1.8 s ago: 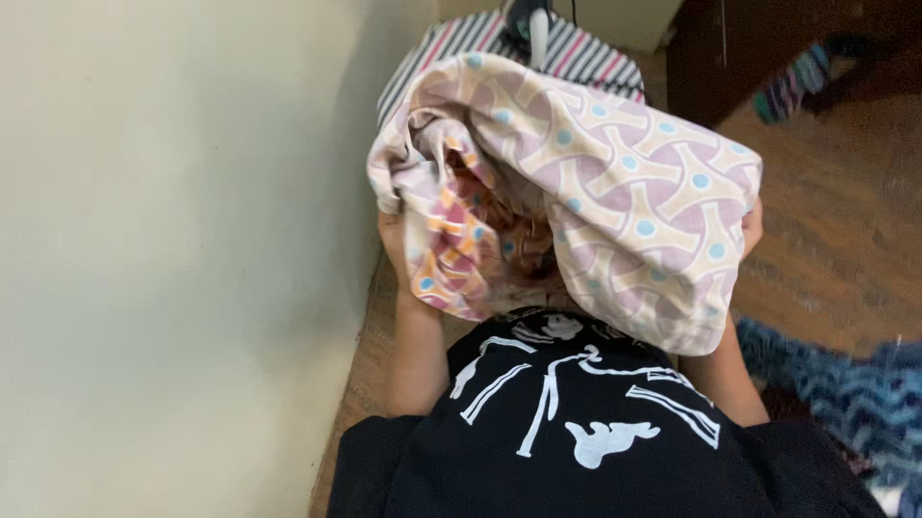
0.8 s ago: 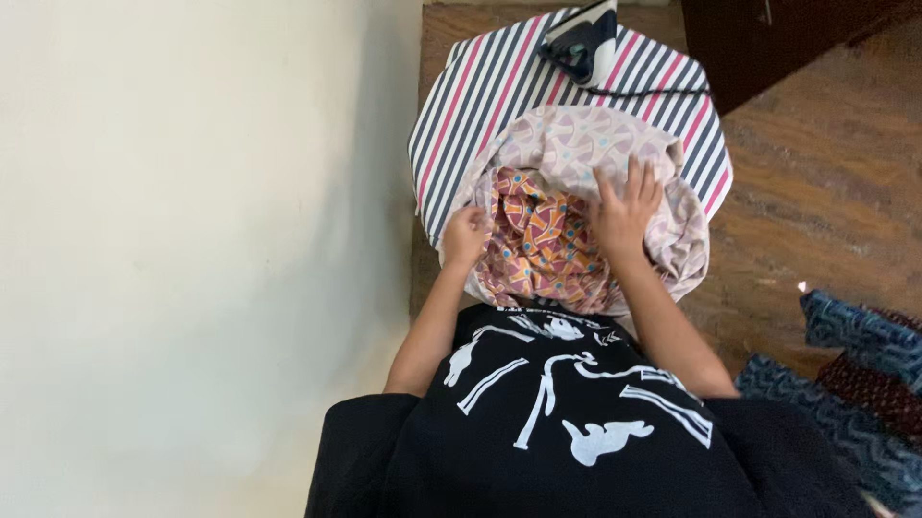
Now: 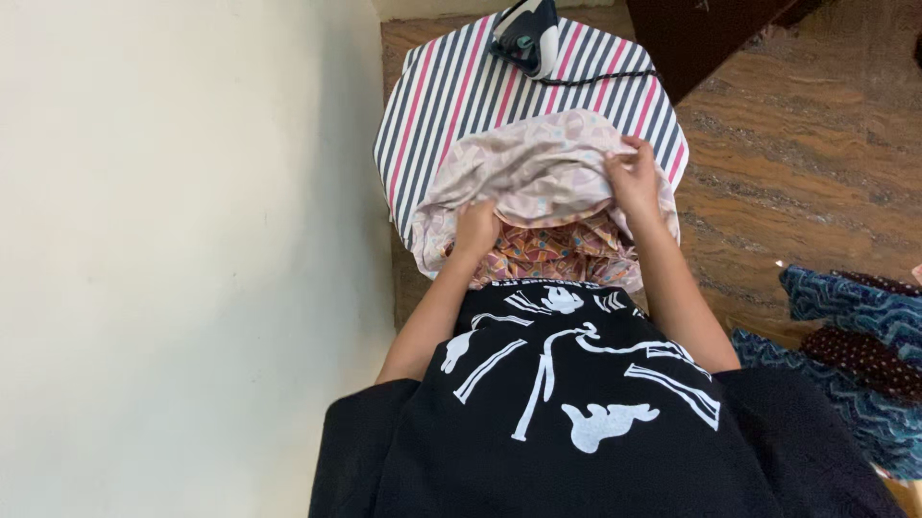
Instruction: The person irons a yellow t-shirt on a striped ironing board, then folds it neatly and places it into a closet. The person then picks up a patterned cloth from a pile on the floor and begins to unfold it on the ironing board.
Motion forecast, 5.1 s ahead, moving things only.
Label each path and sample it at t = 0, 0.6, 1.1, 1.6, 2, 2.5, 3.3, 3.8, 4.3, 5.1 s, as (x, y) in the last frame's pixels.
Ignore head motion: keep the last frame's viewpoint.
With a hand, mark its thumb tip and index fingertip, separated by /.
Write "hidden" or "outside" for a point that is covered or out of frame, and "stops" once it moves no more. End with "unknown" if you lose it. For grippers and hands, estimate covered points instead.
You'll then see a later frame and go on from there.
pink and orange patterned cloth: (547, 199) (534, 215) (552, 206) (538, 212) (555, 206) (563, 218) (527, 234) (573, 230) (526, 245) (561, 209)
left hand: (492, 213)/(498, 203) (476, 224)/(481, 206) (379, 217)/(372, 206) (314, 246)/(300, 228) (517, 244)/(522, 227) (458, 268)/(454, 239) (362, 282)/(355, 273) (505, 246)/(494, 213) (387, 225)/(382, 229) (449, 264)/(441, 255)
right hand: (607, 153)/(623, 140) (590, 195)/(573, 178) (724, 151)/(720, 150) (724, 155)/(722, 162) (535, 240)/(539, 229) (586, 208)/(604, 187) (541, 241)/(536, 226) (516, 221)/(523, 229) (631, 216)/(651, 200) (629, 129)/(638, 120)

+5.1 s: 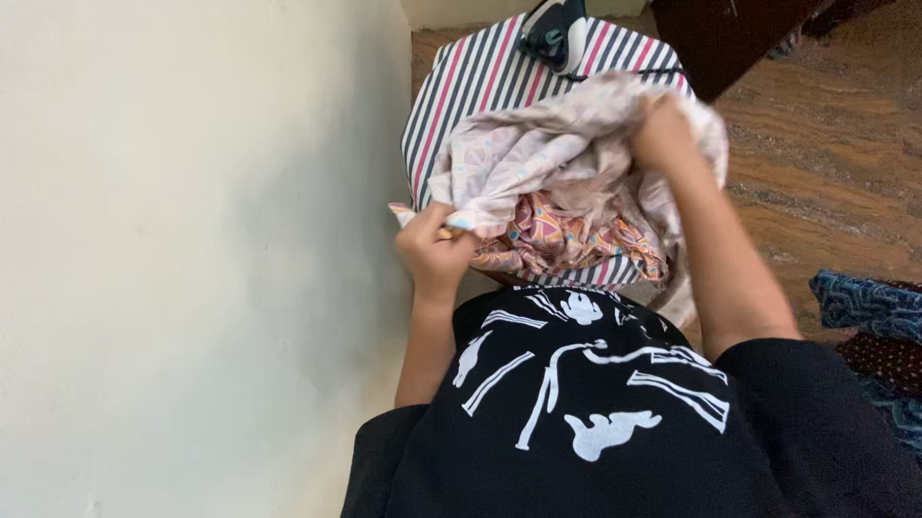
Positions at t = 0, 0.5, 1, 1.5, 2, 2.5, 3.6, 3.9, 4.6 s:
pink and orange patterned cloth: (569, 180) (571, 182) (566, 190) (547, 188) (594, 217) (605, 211) (568, 194) (601, 206) (579, 198)
left hand: (459, 224)/(452, 214) (496, 234)/(488, 223) (418, 237)/(401, 236) (261, 250)/(264, 268) (541, 204)/(533, 178) (547, 190)/(540, 188) (449, 147)/(426, 129) (582, 210)/(594, 178) (491, 178)/(471, 192)
right hand: (636, 107)/(646, 99) (555, 189)/(550, 182) (618, 150)/(626, 136) (788, 28)/(772, 36) (549, 192)/(552, 188) (573, 221)/(580, 197) (690, 151)/(675, 135) (589, 194)/(601, 185) (718, 150)/(733, 122)

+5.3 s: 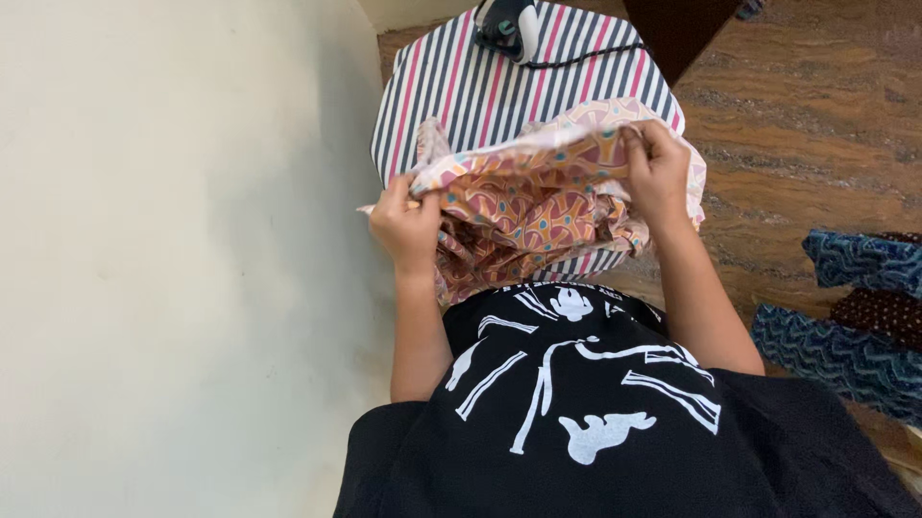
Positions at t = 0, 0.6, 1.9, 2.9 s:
pink and orange patterned cloth: (540, 194) (551, 183) (551, 174) (522, 193)
left hand: (438, 180)/(416, 175) (514, 191)/(515, 183) (554, 242)/(549, 237) (364, 167)/(358, 155)
right hand: (625, 133)/(614, 141) (633, 168)/(641, 169) (688, 96)/(696, 97) (485, 273)/(469, 270)

